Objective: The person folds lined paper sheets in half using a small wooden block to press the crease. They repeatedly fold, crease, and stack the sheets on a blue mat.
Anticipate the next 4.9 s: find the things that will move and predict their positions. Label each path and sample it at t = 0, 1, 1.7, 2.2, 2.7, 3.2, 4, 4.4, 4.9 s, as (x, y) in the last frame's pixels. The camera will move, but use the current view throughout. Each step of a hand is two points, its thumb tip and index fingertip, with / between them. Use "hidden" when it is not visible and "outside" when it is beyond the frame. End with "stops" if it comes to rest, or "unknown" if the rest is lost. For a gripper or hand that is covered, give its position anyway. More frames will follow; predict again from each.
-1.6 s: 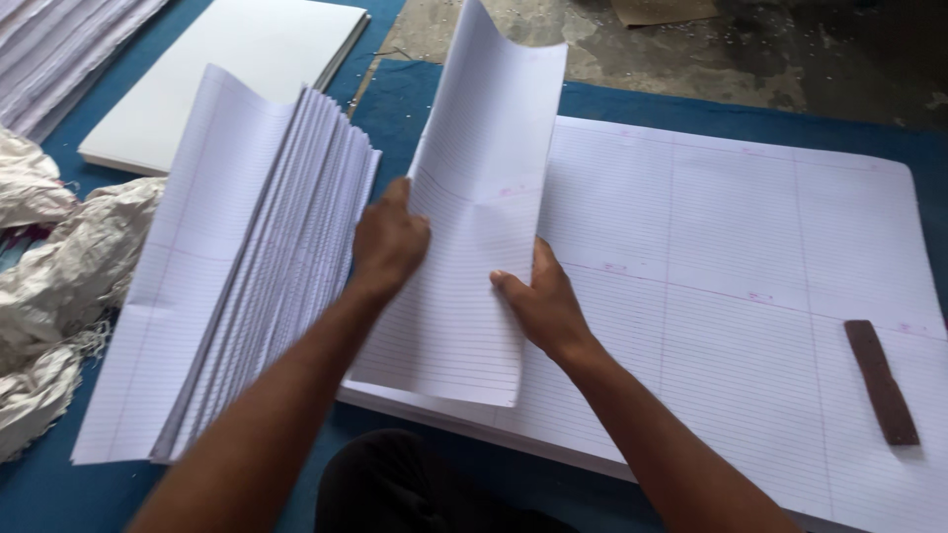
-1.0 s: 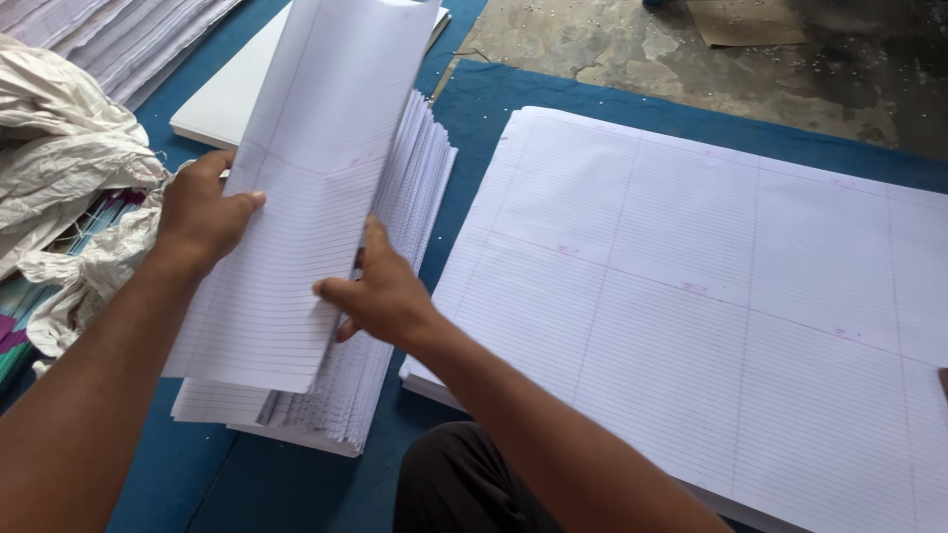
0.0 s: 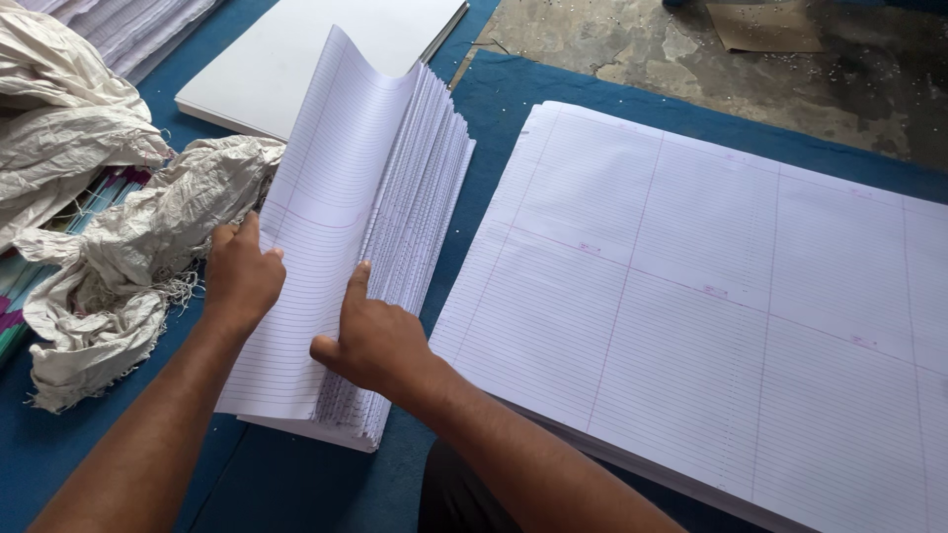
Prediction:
bunch of large lined paper sheets: (763, 311) (763, 311) (763, 311) (763, 311) (763, 311) (763, 311) (763, 311) (763, 311) (786, 307)
left hand: (280, 251)/(248, 213) (609, 241)/(617, 213) (763, 369)/(771, 351) (822, 403)/(828, 383) (846, 415)/(852, 396) (887, 437)/(893, 420) (893, 442)/(901, 421) (895, 438)/(904, 417) outside
right hand: (323, 343)/(373, 269) (651, 310)/(656, 280) (915, 395)/(941, 359) outside outside outside outside outside outside

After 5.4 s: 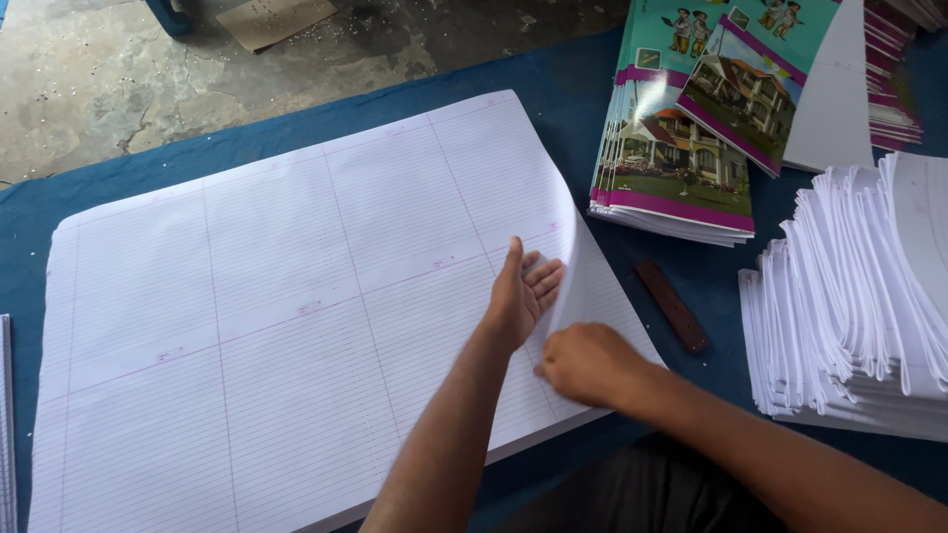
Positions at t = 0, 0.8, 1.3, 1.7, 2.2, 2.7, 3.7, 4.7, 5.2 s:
left hand: (512, 242)/(536, 258) (462, 212)/(500, 218) (453, 214)/(497, 216) (474, 209)/(493, 220) (521, 217)/(495, 217) (517, 221)/(498, 217) (529, 222)/(522, 221) (528, 237)/(505, 210) (526, 222)/(532, 223)
right hand: (532, 371)/(559, 376) (606, 405)/(633, 406) (619, 402)/(654, 401) (614, 402)/(650, 402) (607, 404)/(642, 407) (608, 405)/(642, 407) stops

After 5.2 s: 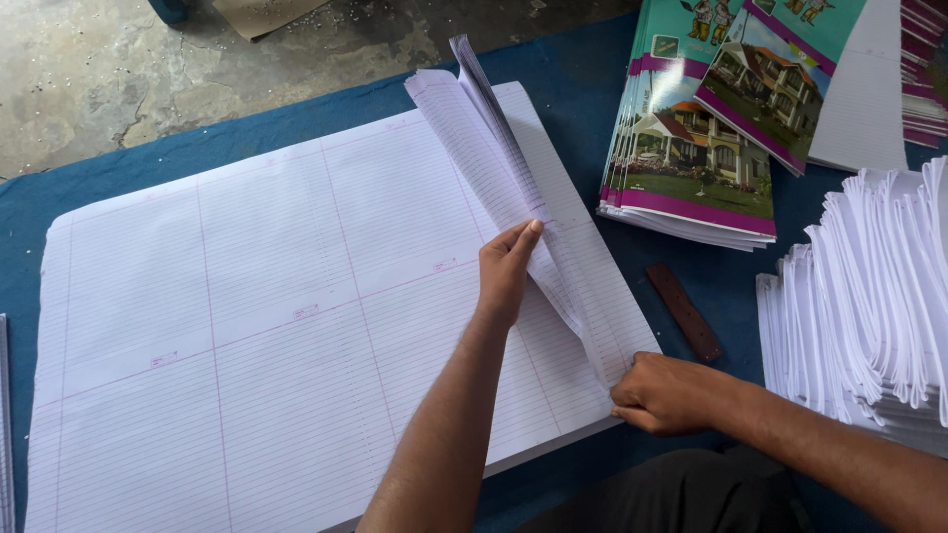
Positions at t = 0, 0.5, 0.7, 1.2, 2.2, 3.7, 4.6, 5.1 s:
bunch of large lined paper sheets: (360, 298) (359, 297) (360, 297) (358, 296) (357, 298) (359, 309) (246, 348) (213, 356)
left hand: (535, 226)/(541, 227) (533, 228)/(544, 232) (531, 229)/(544, 240) (528, 223)/(540, 241) (529, 226)/(524, 213) (302, 345)/(299, 352) (111, 409)/(104, 415) (55, 421)/(48, 428)
right hand: (615, 419)/(647, 425) (614, 420)/(647, 427) (616, 418)/(650, 425) (579, 306)/(616, 316) (611, 253)/(617, 264) (411, 330)/(427, 261) (323, 375)/(338, 294) (297, 378)/(313, 297)

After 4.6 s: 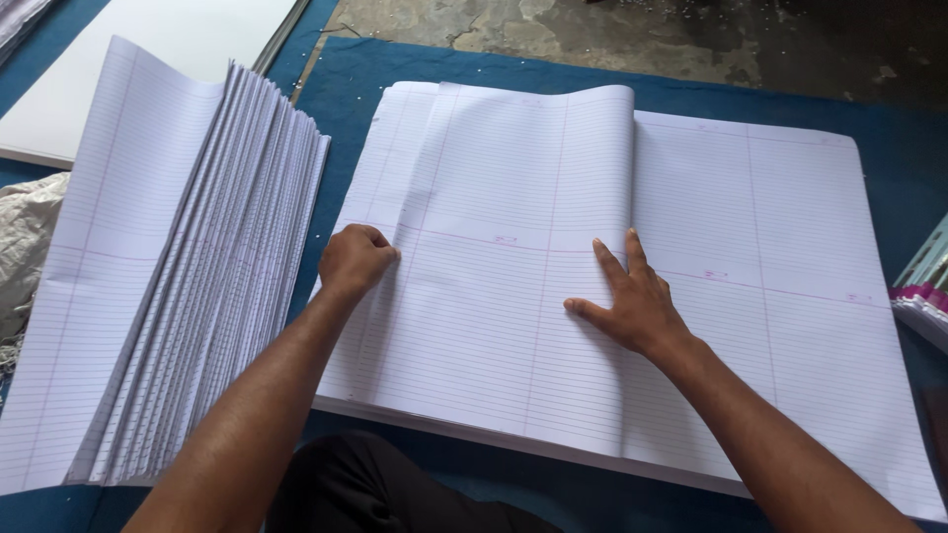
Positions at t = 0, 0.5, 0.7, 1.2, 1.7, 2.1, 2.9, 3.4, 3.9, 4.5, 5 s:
small brown wooden block: hidden hidden hidden hidden hidden hidden hidden hidden hidden (943, 460) (922, 354)
bunch of large lined paper sheets: (511, 255) (481, 248) (477, 247) (474, 247) (471, 246) (470, 246) (475, 251) (467, 253) stops
left hand: (397, 252)/(386, 255) (355, 243)/(345, 245) (350, 243)/(340, 244) (348, 242)/(337, 242) (345, 241)/(337, 241) (343, 242)/(338, 240) (514, 313)/(502, 238) stops
right hand: (566, 307)/(600, 245) (544, 298)/(576, 238) (540, 298)/(573, 239) (539, 295)/(577, 234) (560, 264)/(594, 226) (550, 276)/(583, 224) (544, 284)/(570, 238) (630, 297)/(647, 263) (856, 357)/(874, 341) (915, 459)/(929, 484) (900, 360)/(914, 342)

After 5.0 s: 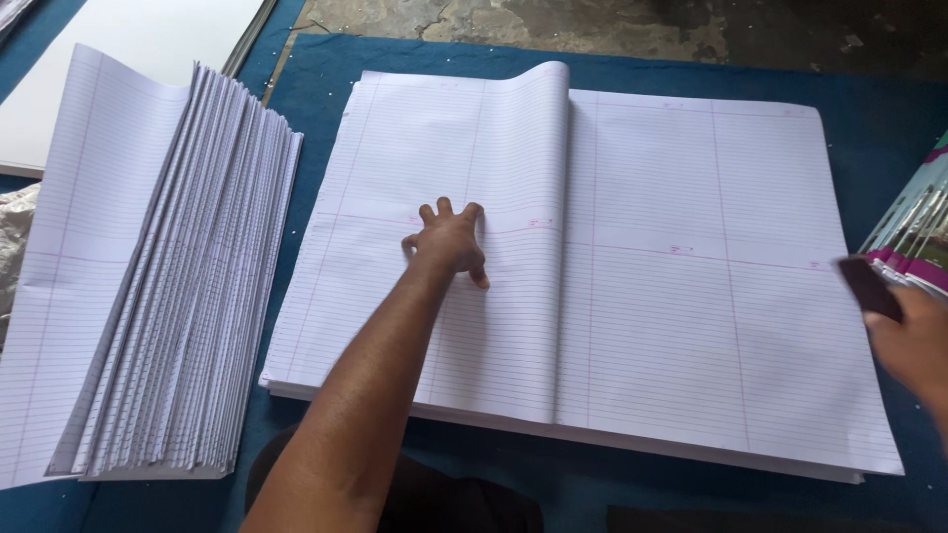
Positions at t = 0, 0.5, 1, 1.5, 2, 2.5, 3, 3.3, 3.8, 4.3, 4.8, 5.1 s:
small brown wooden block: (881, 303) (587, 265) (554, 303) (567, 247) (573, 167) (585, 110) (579, 111) (578, 139) (573, 195) (565, 259) (564, 332) (564, 370)
left hand: (489, 285)/(479, 214) (488, 285)/(481, 215) (486, 287)/(481, 206) (487, 285)/(483, 204) (484, 283)/(483, 202) (483, 282)/(483, 200) (482, 284)/(482, 201) (484, 285)/(482, 201) (487, 290)/(479, 213) (484, 286)/(464, 247) stops
right hand: (866, 314)/(880, 295) (599, 275)/(580, 236) (578, 315)/(541, 290) (584, 260)/(559, 232) (586, 178)/(571, 148) (592, 124)/(595, 90) (585, 126)/(584, 91) (585, 149)/(577, 117) (584, 207)/(564, 174) (576, 273)/(550, 241) (578, 339)/(542, 315) (582, 370)/(543, 356)

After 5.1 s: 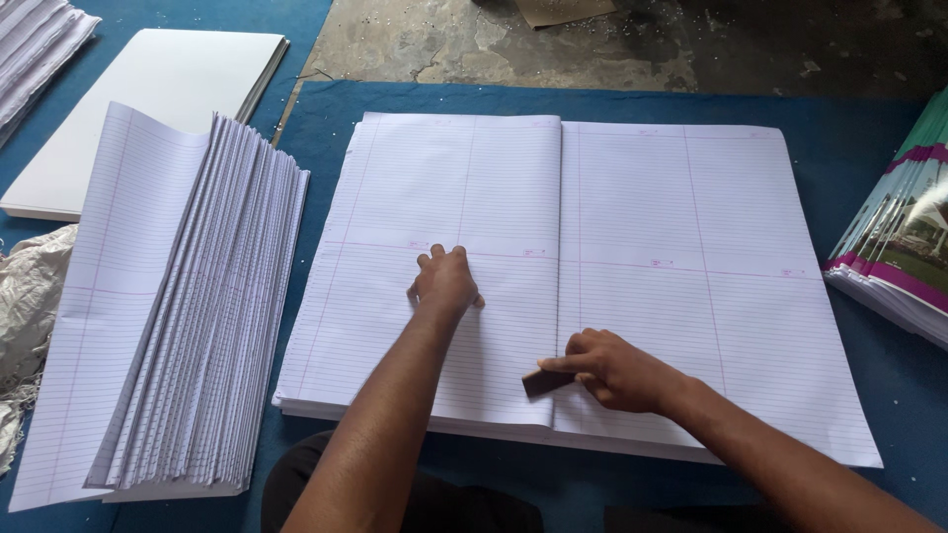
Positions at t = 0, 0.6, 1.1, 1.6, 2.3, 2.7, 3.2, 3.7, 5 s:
small brown wooden block: (561, 378) (565, 400) (640, 292) (706, 289) (716, 298) stops
bunch of large lined paper sheets: (440, 256) (440, 256) (438, 256) (439, 257) (442, 255) (447, 255) (498, 257) (510, 254) (468, 257)
left hand: (482, 306)/(464, 268) (484, 305)/(463, 265) (482, 305)/(463, 267) (483, 305)/(461, 267) (451, 281)/(432, 261) (377, 273)/(351, 268) (395, 267)/(372, 263) (418, 270)/(409, 260) (427, 265)/(413, 257)
right hand: (579, 379)/(542, 367) (589, 397)/(547, 392) (643, 304)/(638, 269) (708, 298)/(706, 280) (548, 278)/(578, 262) (557, 256)/(560, 270) (615, 255)/(621, 266) (589, 246)/(602, 245) (476, 273)/(508, 231)

